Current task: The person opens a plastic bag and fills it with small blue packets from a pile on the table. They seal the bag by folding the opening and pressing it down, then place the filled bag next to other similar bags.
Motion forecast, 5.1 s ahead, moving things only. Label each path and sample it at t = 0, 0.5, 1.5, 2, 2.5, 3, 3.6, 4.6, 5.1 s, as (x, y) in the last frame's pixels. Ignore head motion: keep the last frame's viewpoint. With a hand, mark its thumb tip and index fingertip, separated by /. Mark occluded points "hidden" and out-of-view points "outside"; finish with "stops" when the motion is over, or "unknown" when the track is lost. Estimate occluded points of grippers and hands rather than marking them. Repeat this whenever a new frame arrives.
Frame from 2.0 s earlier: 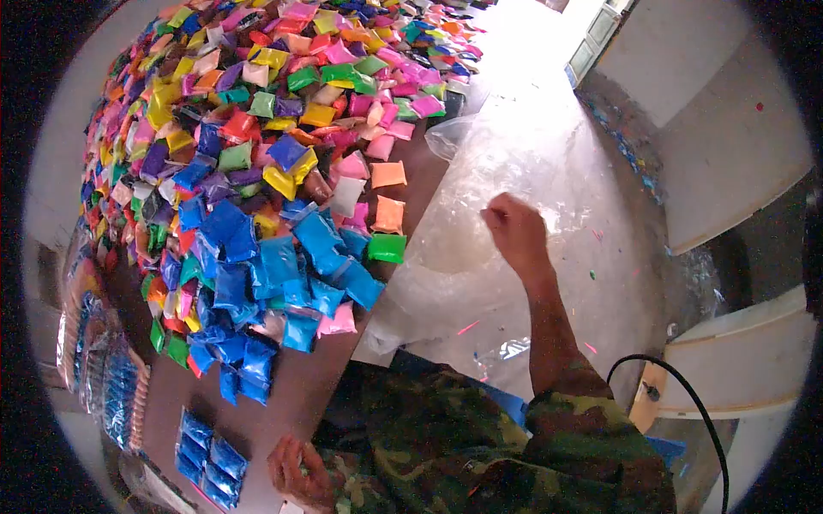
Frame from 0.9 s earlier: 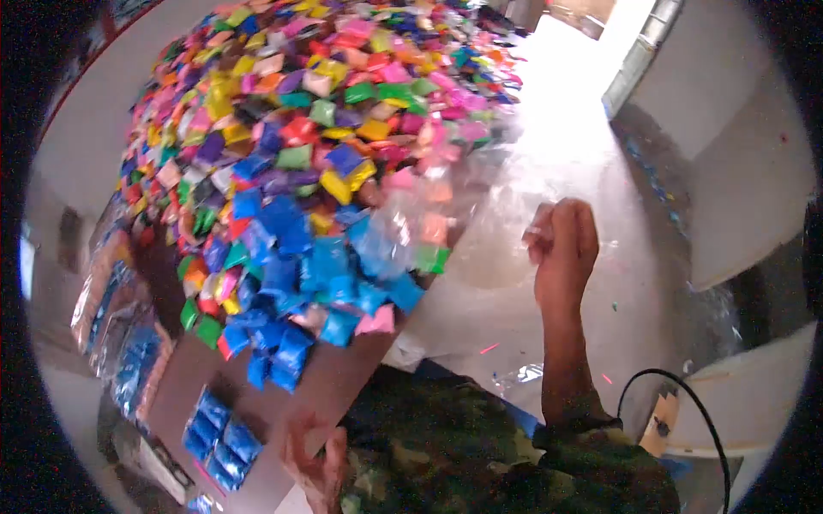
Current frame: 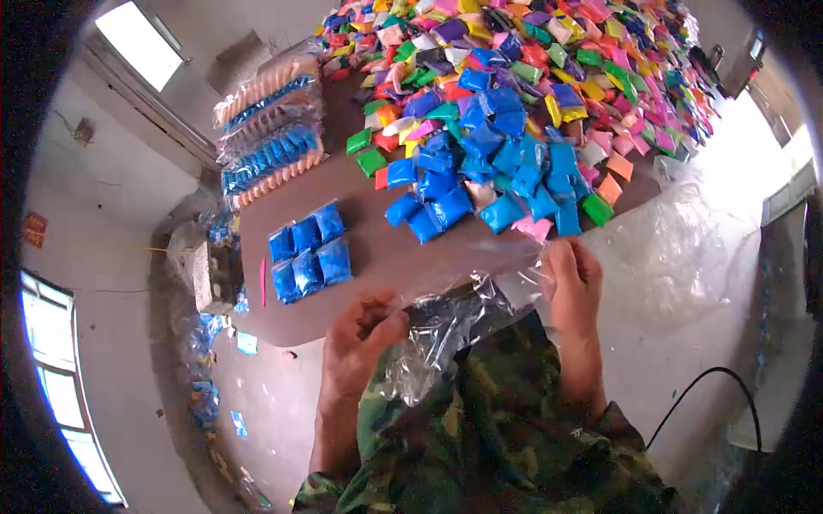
clear plastic bag: (457, 315) (473, 304) (507, 276) (487, 281) (498, 278) (453, 274) (399, 267) (391, 279) (408, 286)
left hand: (397, 322)/(390, 298) (413, 347)/(391, 317) (465, 377)/(464, 369) (460, 384)/(462, 378) (440, 378)/(426, 353) (423, 374)/(412, 366) (422, 368)/(416, 358) (426, 409)/(422, 397) (427, 385)/(433, 365)
right hand: (555, 242)/(545, 256) (572, 256)/(555, 241) (494, 303)/(476, 298) (486, 296)/(469, 283) (502, 292)/(480, 279) (498, 299)/(482, 305) (472, 330)/(462, 323) (472, 334)/(462, 325) (477, 330)/(468, 310)

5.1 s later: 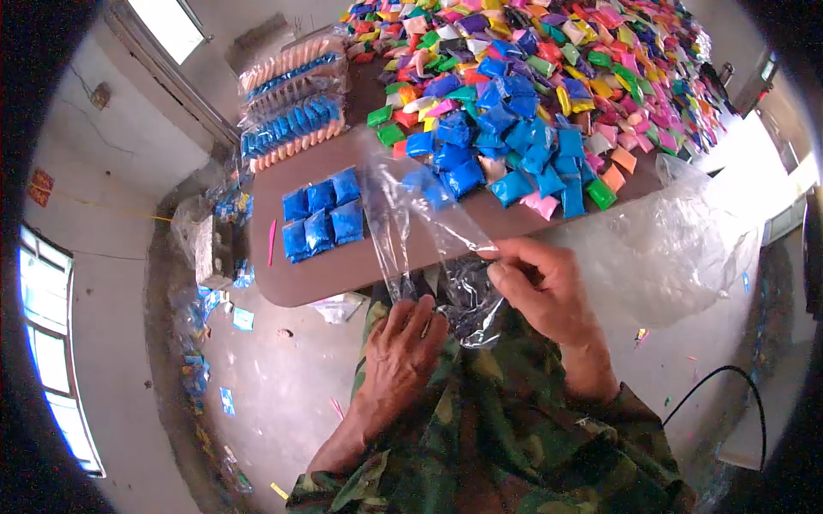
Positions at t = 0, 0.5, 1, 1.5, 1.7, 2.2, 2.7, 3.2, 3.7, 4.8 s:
clear plastic bag: (424, 231) (362, 269) (383, 286) (440, 290) (463, 282) (505, 276) (545, 260) (535, 290) (525, 275) (540, 282)
left hand: (433, 340)/(442, 318) (441, 332)/(450, 299) (485, 344)/(483, 295) (474, 335)/(470, 306) (475, 332)/(475, 313) (504, 323)/(511, 297) (519, 316)/(530, 295) (486, 329)/(481, 316) (530, 318)/(530, 289) (534, 252)/(535, 237)
right hand: (490, 272)/(481, 255) (512, 299)/(510, 240) (494, 316)/(484, 279) (533, 283)/(518, 266) (546, 283)/(531, 270) (568, 273)/(558, 267) (606, 266)/(603, 258) (602, 274)/(597, 267) (578, 271)/(570, 267) (578, 275)/(572, 271)

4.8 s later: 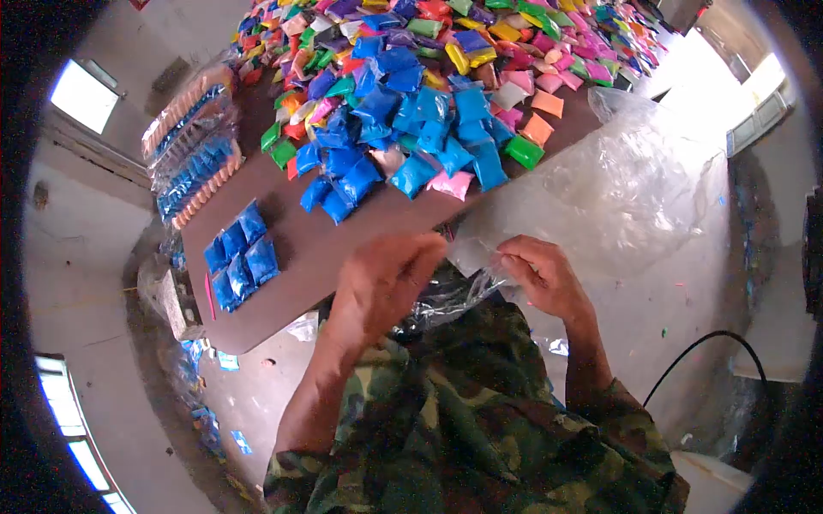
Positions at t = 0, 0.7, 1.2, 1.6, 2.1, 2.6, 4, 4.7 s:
clear plastic bag: (457, 283) (437, 263) (408, 280) (385, 286) (369, 233) (301, 192) (293, 193) (289, 202)
left hand: (433, 256)/(431, 239) (425, 242)/(420, 220) (327, 302)/(313, 276) (271, 273)/(297, 277) (333, 296)/(311, 270) (304, 241)/(303, 226) (346, 280)/(343, 251) (336, 272)/(328, 236)
right hand: (507, 259)/(500, 255) (463, 244)/(462, 237) (535, 216)/(521, 233) (533, 217)/(520, 230) (519, 211)/(498, 220) (388, 221)/(396, 200) (340, 229)/(336, 210) (341, 234)/(343, 213)

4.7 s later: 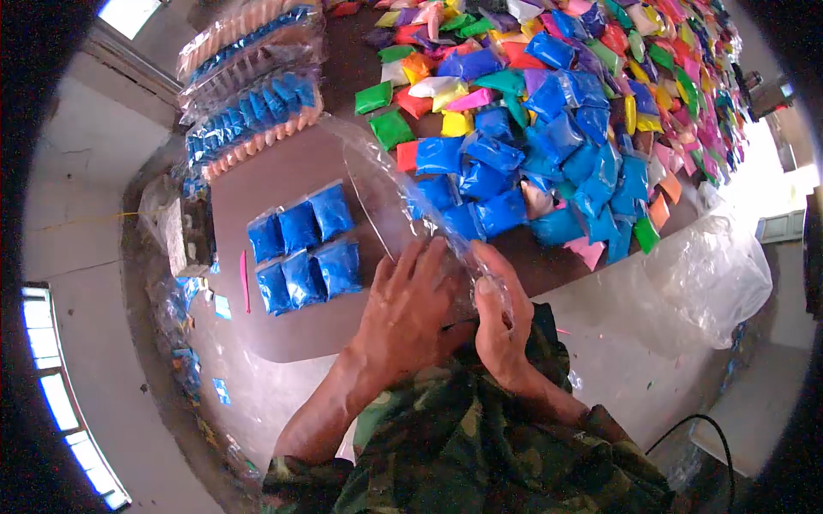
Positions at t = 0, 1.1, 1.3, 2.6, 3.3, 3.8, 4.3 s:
small stack of blue packets: (338, 269) (351, 276) (354, 275) (398, 237) (449, 271) stops
left hand: (453, 319)/(452, 273) (347, 273)/(342, 258) (350, 272)/(342, 246) (396, 250)/(374, 230) (450, 291)/(439, 260) (446, 294)/(440, 266) (440, 298)/(439, 261)

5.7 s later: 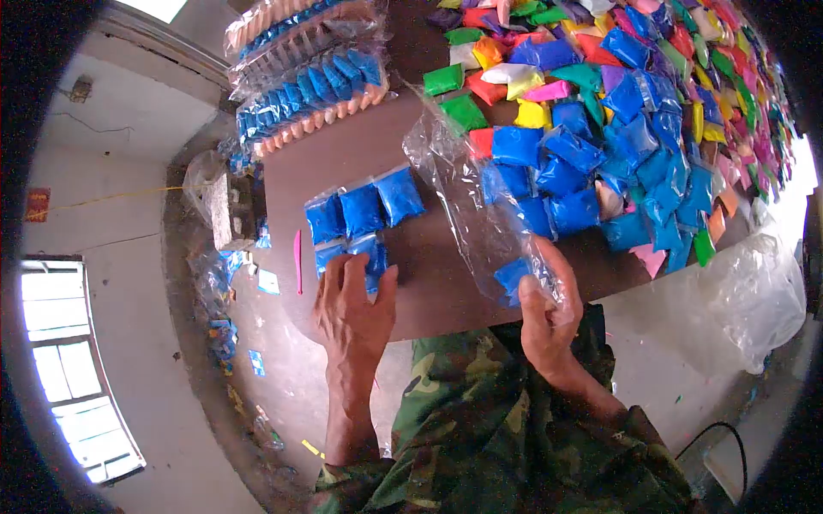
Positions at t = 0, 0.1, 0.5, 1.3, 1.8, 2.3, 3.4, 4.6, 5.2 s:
small stack of blue packets: (370, 261) (375, 265) (390, 275) (398, 289) (512, 242) (512, 251) (506, 245) stops
small stack of blue packets: (329, 257) (329, 257) (329, 257) (329, 257) (329, 257) (329, 257) (329, 257) (359, 306) (393, 293)
left hand: (386, 272)/(365, 260) (397, 276)/(375, 265) (381, 288)/(374, 263) (401, 303)/(383, 264) (509, 257)/(495, 222) (512, 270)/(504, 234) (430, 269)/(420, 239) (355, 302)/(347, 275) (386, 298)/(367, 262)

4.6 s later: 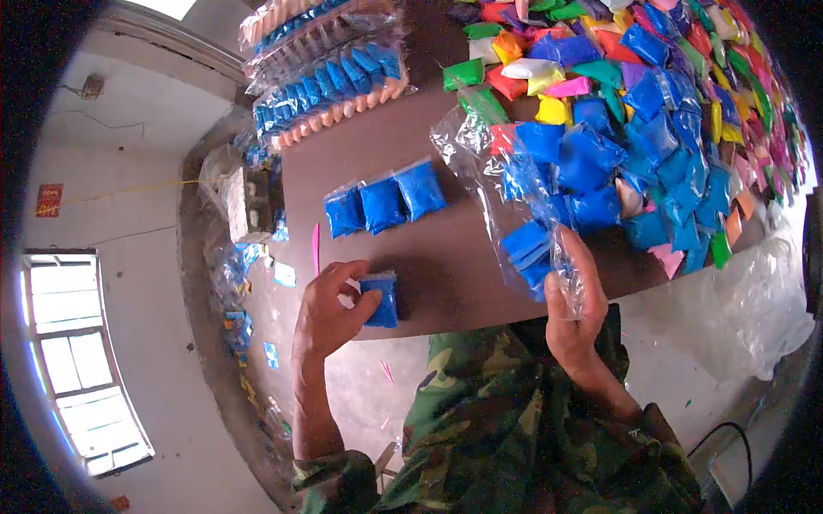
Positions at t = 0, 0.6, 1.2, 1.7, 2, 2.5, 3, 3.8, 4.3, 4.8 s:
small stack of blue packets: (378, 301) (414, 288) (519, 183) (525, 209) (519, 212) (524, 219) (534, 222) (519, 219) stops
small stack of blue packets: (343, 212) (343, 212) (343, 212) (343, 212) (343, 212) (343, 212) (343, 212) (343, 213) (344, 246) (469, 167)
left hand: (374, 296)/(366, 268) (406, 293)/(388, 257) (526, 204)/(498, 170) (520, 227)/(498, 202) (524, 232)/(506, 199) (525, 221)/(510, 209) (519, 215)/(506, 207) (329, 204)/(323, 187) (337, 245)/(327, 221) (489, 185)/(463, 144)

